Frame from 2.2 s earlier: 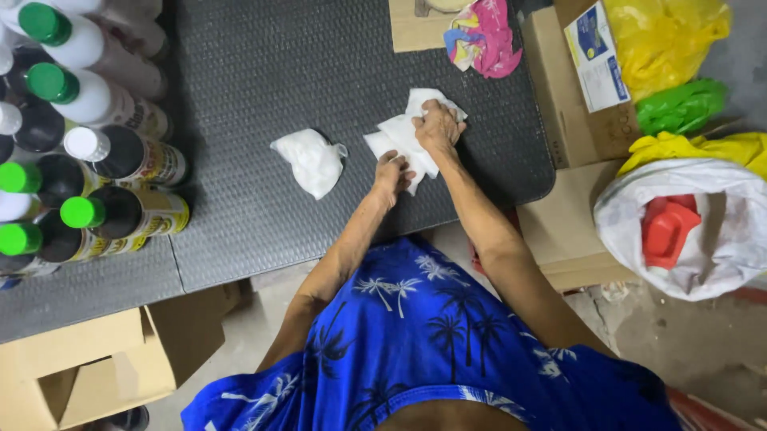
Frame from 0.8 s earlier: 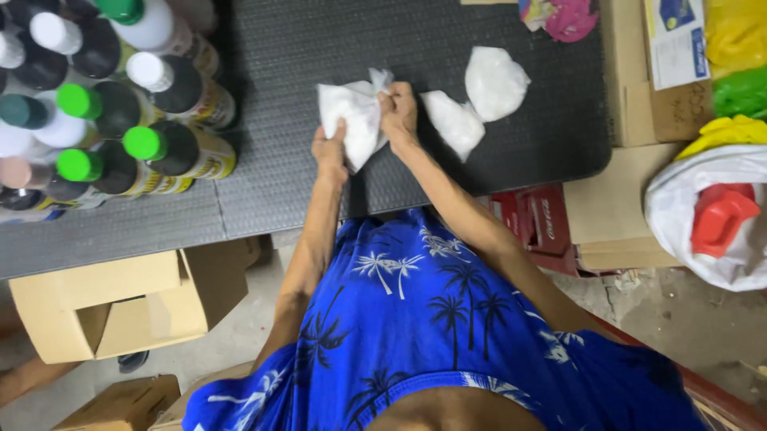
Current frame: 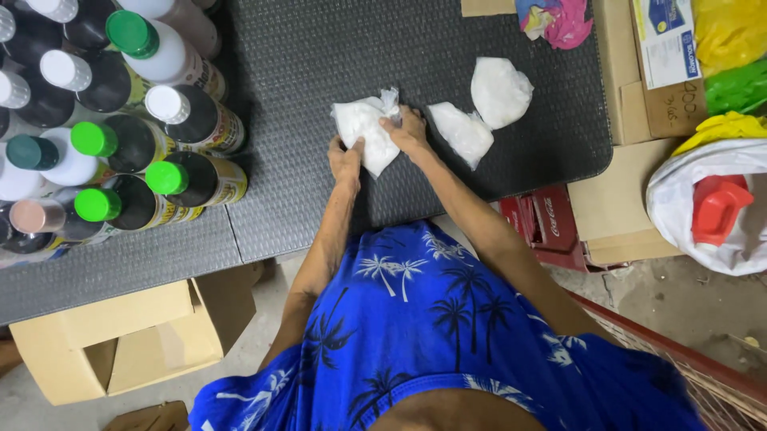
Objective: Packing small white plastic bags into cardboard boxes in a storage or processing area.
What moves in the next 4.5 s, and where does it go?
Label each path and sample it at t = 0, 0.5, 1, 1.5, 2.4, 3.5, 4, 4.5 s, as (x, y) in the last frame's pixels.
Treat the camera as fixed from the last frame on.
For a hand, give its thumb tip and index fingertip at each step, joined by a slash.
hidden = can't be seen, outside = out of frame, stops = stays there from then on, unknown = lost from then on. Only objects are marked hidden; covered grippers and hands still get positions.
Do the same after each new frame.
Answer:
small white plastic bag: (368, 129) (357, 140) (388, 164) (518, 232) (606, 399) outside outside outside
small white plastic bag: (378, 117) (366, 112) (418, 130) hidden hidden hidden hidden hidden
left hand: (361, 138)/(346, 133) (350, 147)/(351, 136) (365, 156)/(396, 148) (549, 248)/(554, 221) outside/(662, 428) outside outside outside
right hand: (383, 120)/(397, 104) (365, 129)/(378, 118) (423, 164)/(418, 149) (576, 262)/(583, 249) outside outside outside outside

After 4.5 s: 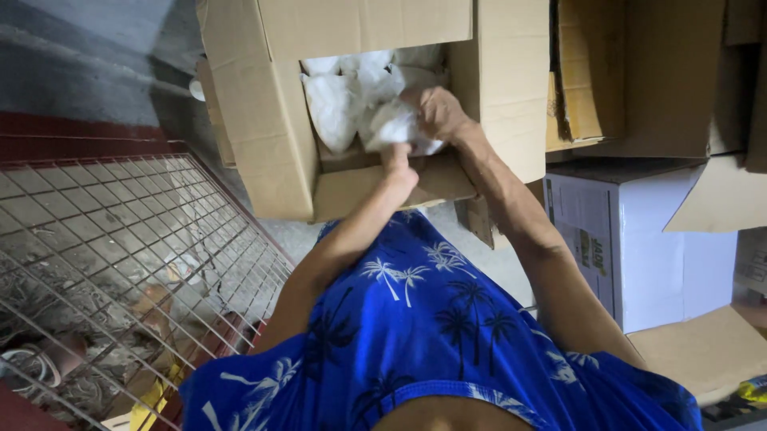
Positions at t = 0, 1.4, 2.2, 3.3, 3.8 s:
small white plastic bag: (399, 127) (386, 58) (386, 58) (383, 70) (390, 89)
cardboard box printed Handle With Care: (376, 102) (373, 105) (372, 186) (372, 105) (372, 105)
left hand: (406, 135)/(400, 121) (343, 146)/(335, 139) (357, 271)/(351, 245) (381, 136)/(375, 121) (379, 82)/(365, 71)
right hand: (422, 114)/(413, 106) (400, 160)/(392, 129) (397, 265)/(380, 232) (397, 85)/(404, 84) (402, 91)/(416, 67)

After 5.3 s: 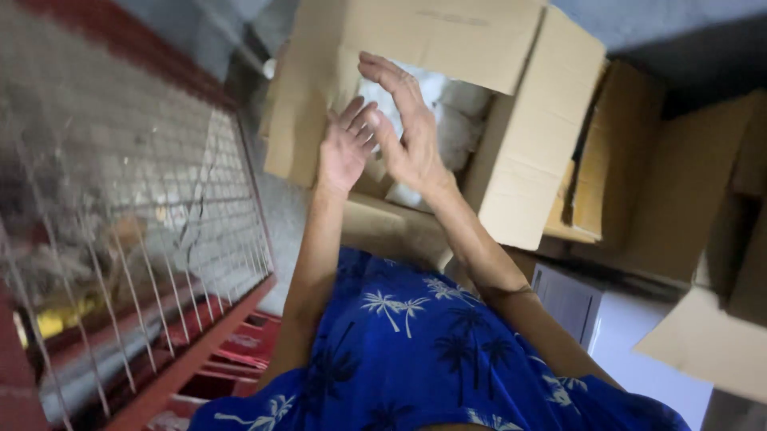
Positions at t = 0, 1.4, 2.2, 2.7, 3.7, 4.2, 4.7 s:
left hand: (340, 115)/(367, 104) outside outside outside outside outside outside
right hand: (366, 123)/(367, 82) outside outside outside outside outside outside

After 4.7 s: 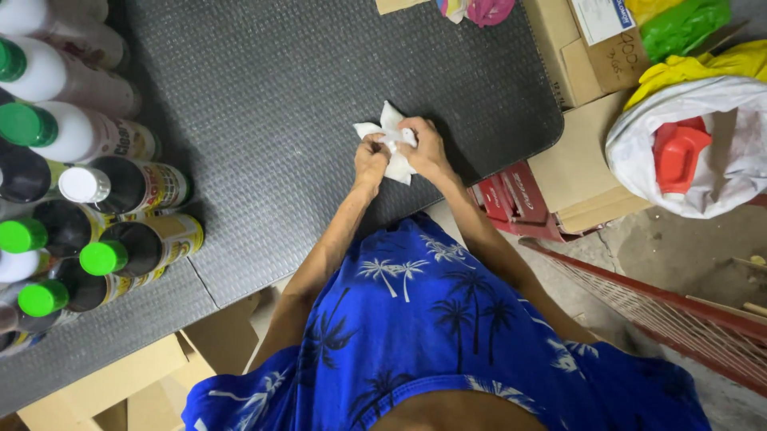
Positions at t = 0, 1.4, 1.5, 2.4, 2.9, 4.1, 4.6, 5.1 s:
small white plastic bag: (381, 148) (467, 160) (504, 188) outside outside outside outside outside
small white plastic bag: (397, 129) (507, 150) (547, 175) outside outside outside outside outside
left hand: (388, 148)/(387, 137) (465, 163)/(477, 147) (520, 193)/(527, 172) outside outside outside outside outside
right hand: (399, 147)/(402, 129) (513, 178)/(515, 171) (548, 203)/(552, 201) outside outside outside outside outside

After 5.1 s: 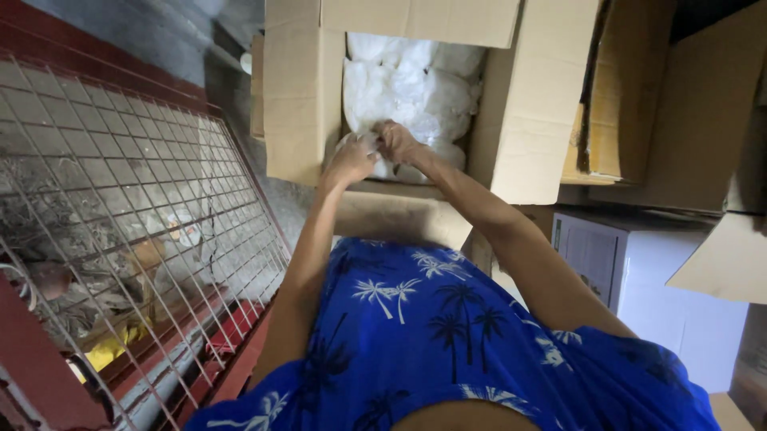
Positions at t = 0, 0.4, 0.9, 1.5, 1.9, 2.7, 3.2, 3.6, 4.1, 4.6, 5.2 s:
small white plastic bag: (366, 153) (349, 162) (349, 162) hidden hidden hidden hidden hidden hidden hidden hidden
cardboard box printed Handle With Care: (413, 102) (413, 102) (395, 100) (425, 136) (426, 150) (442, 98) (410, 93) (413, 117) (416, 134) (391, 216) (391, 216)
left hand: (376, 153)/(367, 141) (258, 178)/(266, 175) (220, 195)/(232, 181) (363, 242)/(355, 208) (300, 208)/(295, 188) (436, 204)/(429, 170) (424, 197)/(415, 167) (385, 202)/(373, 178) (426, 204)/(402, 176) (370, 270)/(359, 253) outside
right hand: (377, 143)/(373, 133) (363, 141)/(365, 138) (383, 204)/(373, 193) (447, 267)/(450, 262) (486, 288)/(476, 291) (472, 230)/(465, 220) (476, 218)/(475, 198) (450, 205)/(439, 190) (430, 146)/(441, 103) (360, 267)/(344, 241) outside

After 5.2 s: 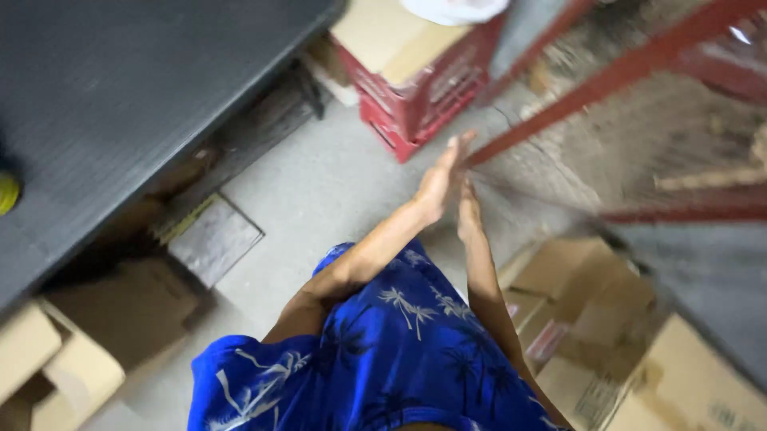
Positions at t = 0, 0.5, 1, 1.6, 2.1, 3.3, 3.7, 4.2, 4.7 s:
plain open cardboard box: (66, 347) (66, 347) (66, 347) (66, 347) (66, 347) (16, 409) (17, 405) (7, 404) outside
left hand: (453, 138)/(472, 130) (381, 112)/(373, 96) (234, 118)/(242, 96) (140, 173)/(107, 166) (159, 220)/(151, 229) (112, 365)/(120, 378) (78, 415)/(93, 425) (53, 422)/(64, 419) (55, 411)/(66, 409)
right hand: (463, 173)/(458, 162) (398, 54)/(366, 64) (258, 124)/(246, 130) (102, 141)/(103, 171) (47, 178)/(54, 189) (101, 335)/(110, 334) (80, 354)/(98, 338) (90, 355)/(103, 341) (76, 361)/(86, 341)

